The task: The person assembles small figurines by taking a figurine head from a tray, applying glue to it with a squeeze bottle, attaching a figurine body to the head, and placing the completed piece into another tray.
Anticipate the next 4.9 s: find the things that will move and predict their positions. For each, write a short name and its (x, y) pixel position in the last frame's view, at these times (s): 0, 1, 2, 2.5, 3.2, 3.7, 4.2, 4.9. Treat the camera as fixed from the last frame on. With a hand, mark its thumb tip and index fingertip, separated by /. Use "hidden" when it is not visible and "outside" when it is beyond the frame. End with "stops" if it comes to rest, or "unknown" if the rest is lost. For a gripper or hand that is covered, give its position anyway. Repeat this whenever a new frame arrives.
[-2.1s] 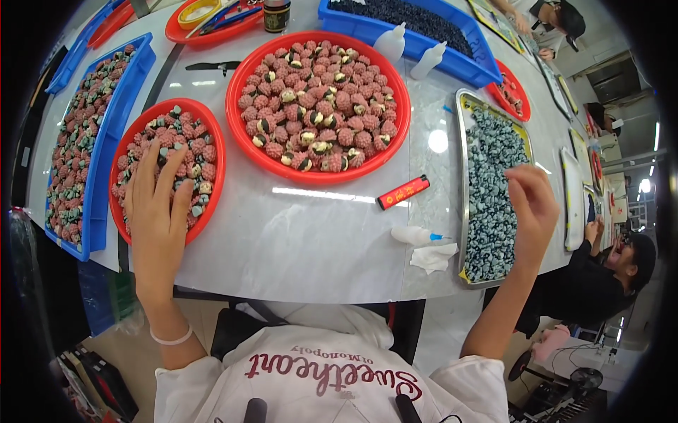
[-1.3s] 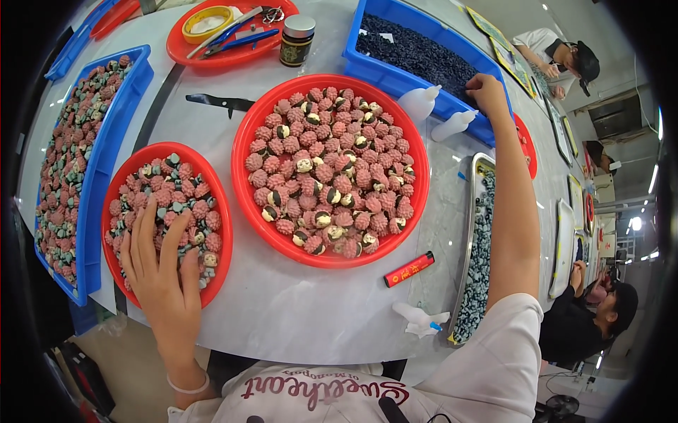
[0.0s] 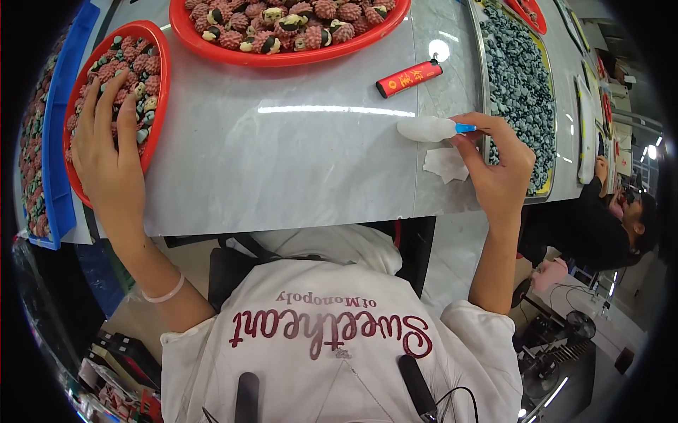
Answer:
translucent glue bottle with blue needle tip: (430, 129) (430, 129) (430, 129) (456, 142) (485, 155) (462, 183) (449, 125) (388, 119)
small blue-grey figurine body: hidden hidden hidden hidden (418, 125) (418, 125) (418, 125) (449, 128)
left hand: (127, 104)/(122, 76) (128, 103)/(121, 75) (292, 25)/(294, 4) (370, 176)/(370, 141) (349, 163)/(361, 138) (353, 163)/(363, 142) (341, 159)/(352, 132) (345, 164)/(356, 140)
right hand: (462, 138)/(467, 122) (446, 133)/(454, 121) (470, 156)/(476, 143) (442, 158)/(444, 119) (529, 164)/(499, 124) (482, 242)/(492, 167) (465, 150)/(482, 122) (456, 137)/(457, 125)

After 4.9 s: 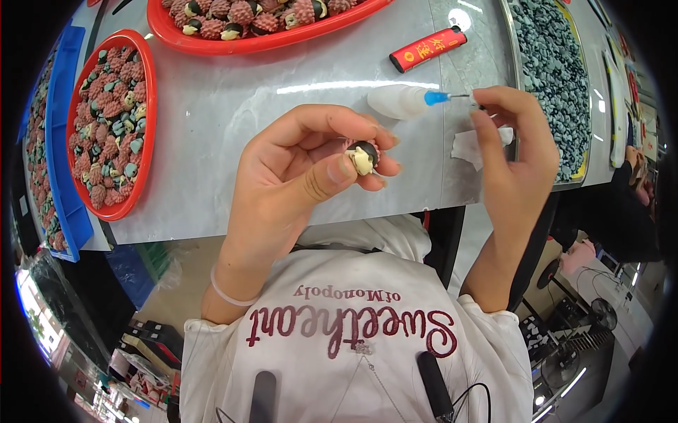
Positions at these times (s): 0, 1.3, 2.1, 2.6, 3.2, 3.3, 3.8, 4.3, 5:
pink-haired figurine head: (361, 158) (375, 177) (378, 176) (385, 176) (393, 191) (397, 204) (429, 168) (420, 180) hidden
small blue-grey figurine body: (480, 109) (397, 181) (388, 182) (391, 183) (389, 215) (387, 231) (403, 199) (392, 204) hidden
left hand: (351, 162)/(366, 129) (366, 190)/(368, 147) (380, 191)/(376, 151) (378, 184)/(381, 150) (392, 198)/(392, 126) (388, 217)/(388, 119) (387, 201)/(403, 179) (384, 199)/(391, 181) (111, 142)/(94, 120)
right hand: (487, 117)/(488, 103) (407, 202)/(439, 158) (394, 194)/(418, 170) (406, 185)/(424, 166) (400, 238)/(417, 165) (402, 280)/(394, 174) (394, 213)/(440, 134) (385, 222)/(428, 158) (402, 231)/(440, 160)

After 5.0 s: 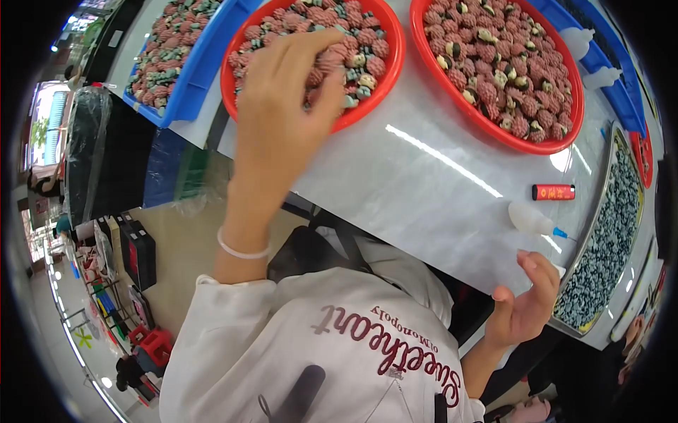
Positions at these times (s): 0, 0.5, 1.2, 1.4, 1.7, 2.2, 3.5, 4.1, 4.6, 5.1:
translucent glue bottle with blue needle tip: (532, 220) (532, 220) (532, 220) (532, 220) (532, 220) (532, 220) (577, 278) (568, 293) (567, 243) (540, 230)
left hand: (331, 71)/(335, 40) (317, 39)/(315, 17) (304, 62)/(281, 35) (300, 55)/(285, 28) (290, 37)/(279, 27) (479, 37)/(490, 31) (514, 243)/(515, 219) (511, 251)/(513, 225) (516, 250)/(513, 225) (504, 245)/(505, 219)
right hand: (491, 294)/(533, 263) (503, 270)/(516, 257) (509, 266)/(513, 261) (504, 263)/(510, 260) (512, 272)/(518, 269) (520, 279)/(525, 276) (593, 300)/(591, 259) (562, 329)/(583, 283) (558, 257)/(586, 242) (563, 258)/(583, 239)

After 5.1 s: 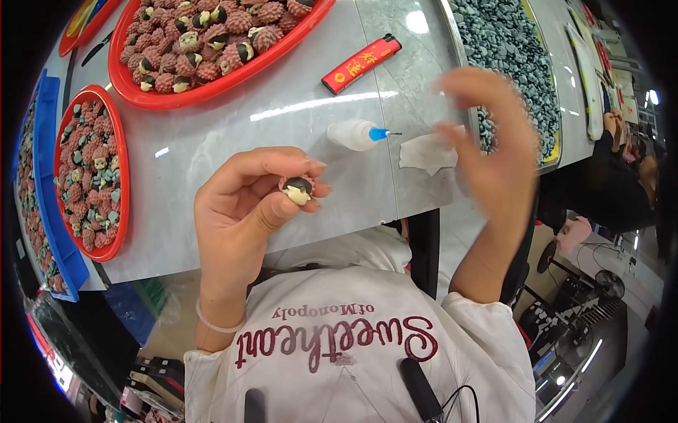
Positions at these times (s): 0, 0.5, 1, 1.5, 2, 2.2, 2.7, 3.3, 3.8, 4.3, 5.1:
pink-haired figurine head: (297, 190) (309, 189) (312, 190) (312, 196) (310, 200) (314, 202) (314, 210) (314, 218) (320, 217) (310, 241) hidden
small blue-grey figurine body: hidden hidden (528, 120) (509, 170) (464, 169) (442, 186) (361, 202) (343, 211) (344, 214) hidden hidden
left hand: (292, 205)/(299, 161) (307, 203)/(311, 163) (312, 202)/(316, 164) (313, 207)/(318, 168) (311, 217)/(315, 173) (315, 218)/(318, 169) (312, 234)/(309, 172) (309, 245)/(311, 184) (319, 236)/(318, 192) (321, 282)/(326, 215) (93, 145)/(79, 137)
right hand: (451, 124)/(457, 85) (527, 131)/(527, 115) (527, 125)/(532, 115) (520, 180)/(512, 150) (483, 178)/(461, 148) (458, 197)/(434, 159) (366, 219)/(376, 186) (343, 222)/(357, 202) (338, 229)/(358, 211) (334, 291)/(381, 234) (347, 219)/(370, 187)

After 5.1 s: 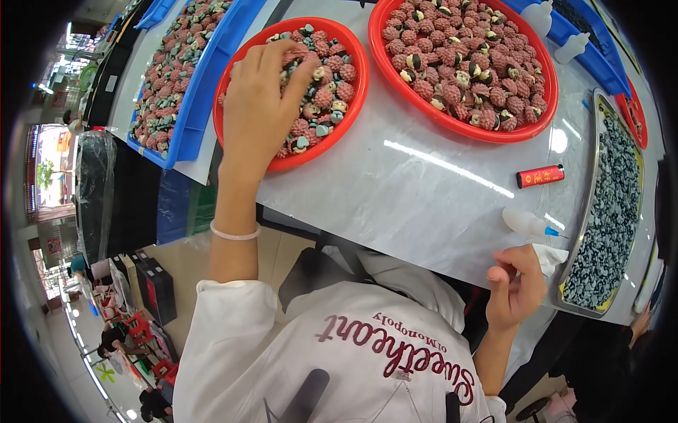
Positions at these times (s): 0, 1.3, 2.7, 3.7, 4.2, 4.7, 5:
translucent glue bottle with blue needle tip: (525, 222) (525, 222) (562, 261) (540, 217) (528, 218) stops
left hand: (313, 73)/(299, 54) (434, 78)/(439, 70) (491, 247)/(496, 224) (484, 246)/(490, 224) (484, 249)/(489, 226) (485, 250)/(494, 230) (490, 252)/(488, 231)
right hand: (487, 269)/(503, 256) (513, 275)/(520, 280) (583, 282)/(585, 240) (533, 234)/(562, 216) (603, 232)/(614, 210) (613, 228)/(617, 216) (627, 251)/(628, 236)

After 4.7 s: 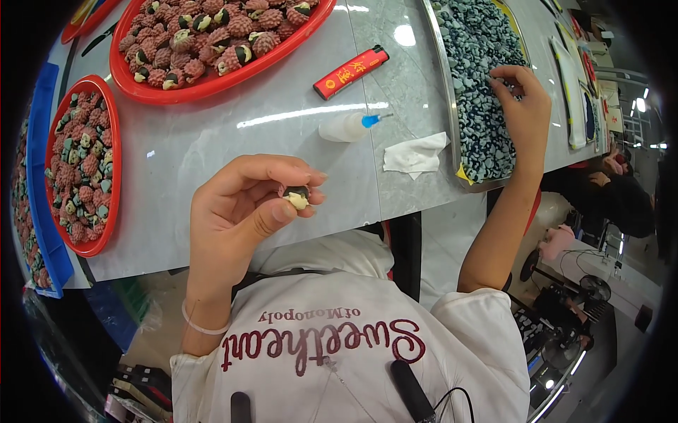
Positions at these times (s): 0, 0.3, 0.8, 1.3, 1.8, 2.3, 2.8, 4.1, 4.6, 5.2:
translucent glue bottle with blue needle tip: (345, 127) (345, 127) (345, 127) (345, 127) (345, 127) (345, 127) (345, 127) (345, 127) (323, 151) (438, 158)
pink-haired figurine head: (296, 197) (295, 198) (292, 202) (293, 206) (296, 213) (306, 195) hidden hidden hidden hidden
small blue-grey figurine body: hidden (521, 94) (474, 149) (338, 200) (325, 209) (315, 197) hidden hidden hidden hidden
pink-haired figurine head: hidden hidden hidden hidden hidden hidden hidden hidden (270, 169) (292, 194)
left hand: (293, 206)/(300, 173) (296, 206)/(295, 179) (290, 219)/(294, 172) (282, 222)/(287, 169) (288, 229)/(292, 179) (304, 202)/(299, 175) (85, 162)/(81, 144) (195, 40)/(192, 27) (283, 185)/(262, 151) (279, 203)/(296, 164)
right hand: (499, 83)/(498, 69) (530, 98)/(523, 82) (499, 148)/(471, 121) (338, 219)/(361, 180) (321, 229)/(342, 197) (313, 226)/(329, 191) (337, 220)/(347, 161) (380, 198)/(376, 189) (331, 164)/(330, 124) (471, 183)/(459, 116)

